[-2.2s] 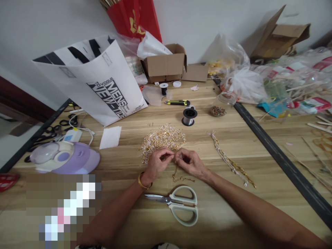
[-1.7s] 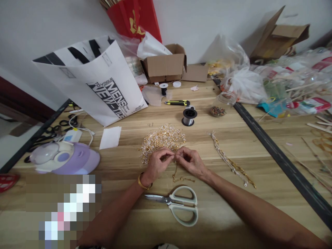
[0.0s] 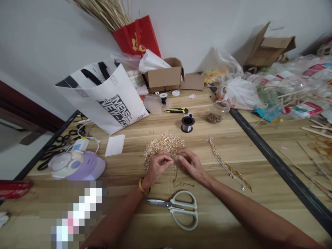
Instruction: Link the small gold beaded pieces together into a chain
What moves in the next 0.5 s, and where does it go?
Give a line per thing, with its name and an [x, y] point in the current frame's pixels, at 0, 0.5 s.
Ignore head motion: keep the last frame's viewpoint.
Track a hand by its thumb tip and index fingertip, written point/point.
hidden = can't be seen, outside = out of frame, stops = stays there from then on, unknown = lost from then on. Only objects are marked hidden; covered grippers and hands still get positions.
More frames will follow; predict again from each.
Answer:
right hand: [178, 158]/[177, 157] [174, 166]/[172, 163]

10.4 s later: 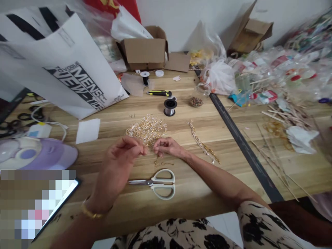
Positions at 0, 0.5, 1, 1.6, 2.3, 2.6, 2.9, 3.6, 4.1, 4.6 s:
left hand: [141, 149]/[137, 151] [140, 144]/[139, 153] [137, 147]/[137, 148] [139, 150]/[142, 149] [143, 150]/[144, 151] [141, 149]/[143, 150] [141, 148]/[143, 148] [149, 146]/[150, 145] [148, 147]/[149, 147] [148, 148]/[149, 149]
right hand: [155, 150]/[155, 150] [154, 152]/[155, 151] [154, 150]/[154, 152] [154, 150]/[153, 151] [155, 147]/[154, 149] [155, 146]/[155, 149] [155, 147]/[155, 149] [156, 144]/[157, 147] [158, 139]/[160, 142] [161, 136]/[163, 139]

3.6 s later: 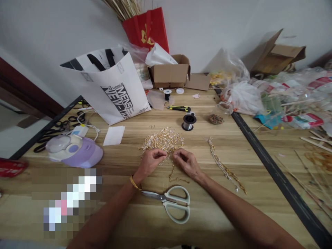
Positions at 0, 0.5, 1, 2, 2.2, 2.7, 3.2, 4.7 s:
left hand: [167, 157]/[167, 156] [166, 159]/[166, 159] [165, 160]/[165, 161] [167, 161]/[169, 162] [167, 162]/[170, 163] [166, 162]/[170, 163] [167, 162]/[168, 165] [175, 171]/[173, 172]
right hand: [174, 156]/[174, 159] [176, 152]/[178, 155] [180, 149]/[181, 152] stops

